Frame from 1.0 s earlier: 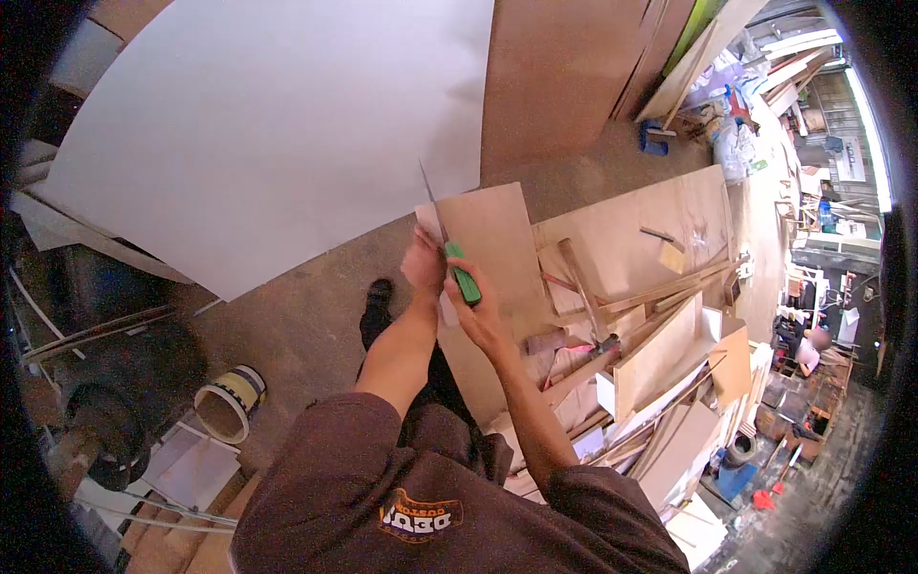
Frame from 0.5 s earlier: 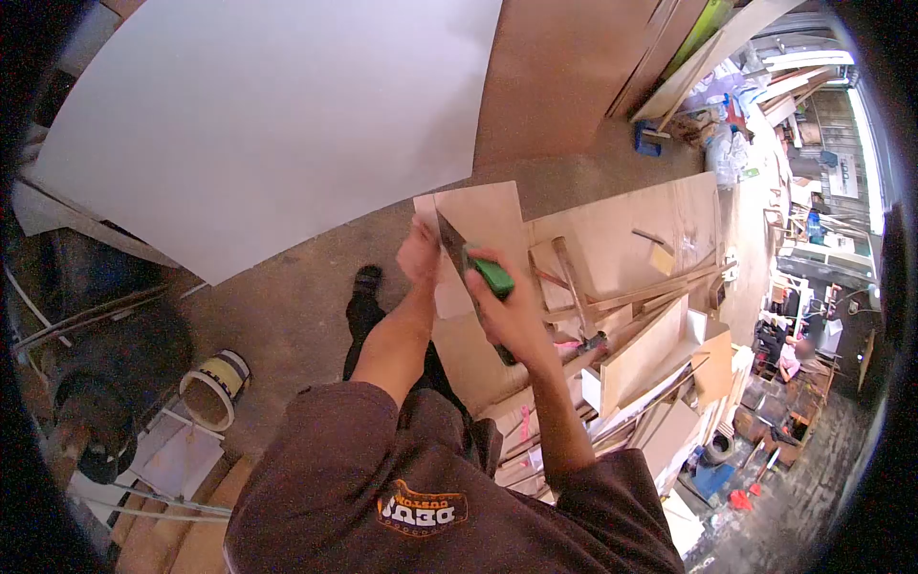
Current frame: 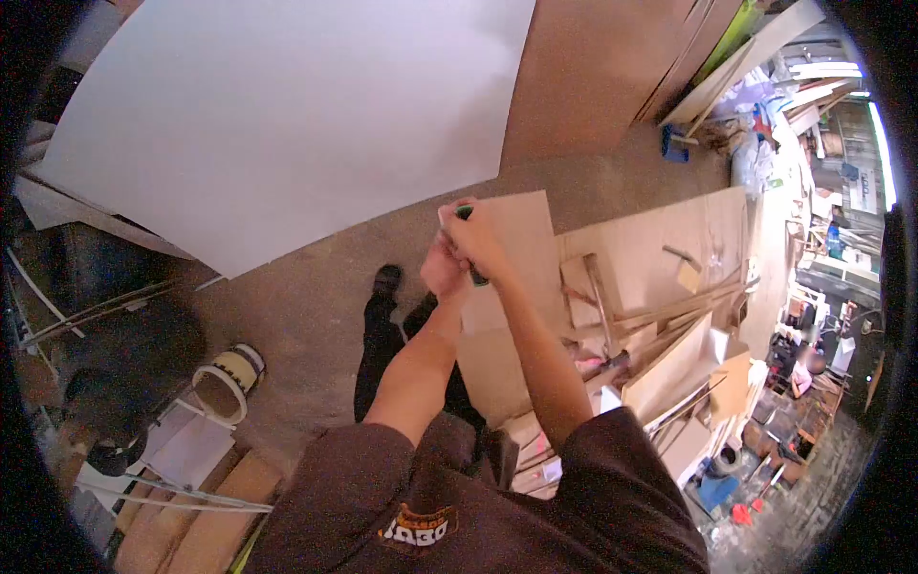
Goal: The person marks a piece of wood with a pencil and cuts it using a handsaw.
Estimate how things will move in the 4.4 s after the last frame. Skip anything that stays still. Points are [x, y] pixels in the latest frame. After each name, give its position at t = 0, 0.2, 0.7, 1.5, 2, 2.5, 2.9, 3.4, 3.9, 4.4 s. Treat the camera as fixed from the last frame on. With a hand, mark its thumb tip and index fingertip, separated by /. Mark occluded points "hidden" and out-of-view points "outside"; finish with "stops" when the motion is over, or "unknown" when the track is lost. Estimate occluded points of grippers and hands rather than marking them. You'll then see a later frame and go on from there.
handsaw with green handle: [468, 230] [479, 247] [491, 278] [463, 225] [476, 243] [516, 300] [473, 239] [516, 322] [478, 243] [508, 305]
right hand: [444, 205]/[450, 203] [463, 230]/[468, 225] [501, 336]/[505, 319] [444, 206]/[457, 193] [482, 289]/[483, 273] [530, 305]/[527, 285] [460, 234]/[464, 227] [531, 353]/[532, 329] [458, 223]/[462, 223] [519, 352]/[523, 329]

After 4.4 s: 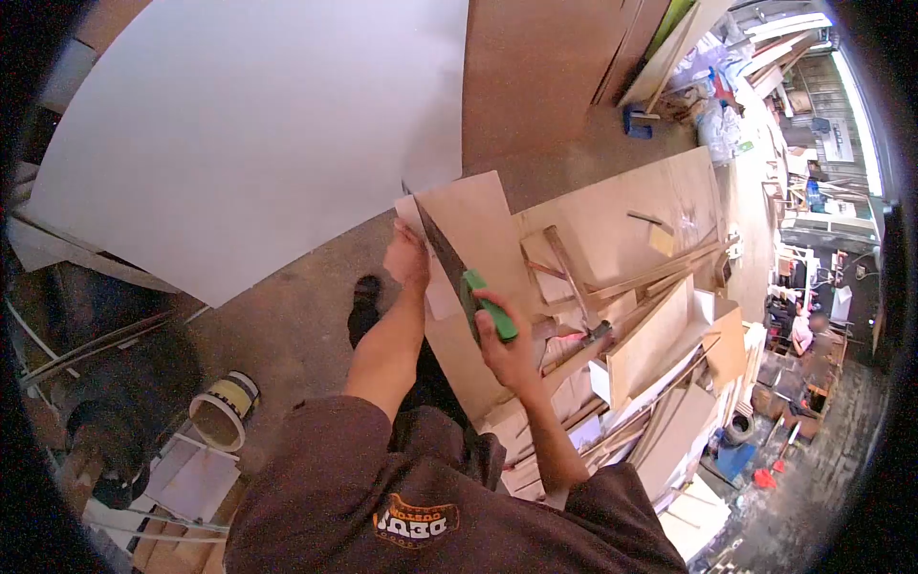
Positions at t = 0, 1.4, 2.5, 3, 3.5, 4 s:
handsaw with green handle: [459, 273] [469, 260] [444, 233] [457, 230] [426, 216] [451, 229]
small plywood board: [466, 230] [458, 217] [458, 213] [448, 225] [468, 215] [453, 218]
right hand: [477, 317]/[478, 294] [488, 263]/[483, 253] [443, 210]/[449, 204] [456, 200]/[461, 199] [414, 190]/[419, 191] [449, 197]/[453, 195]

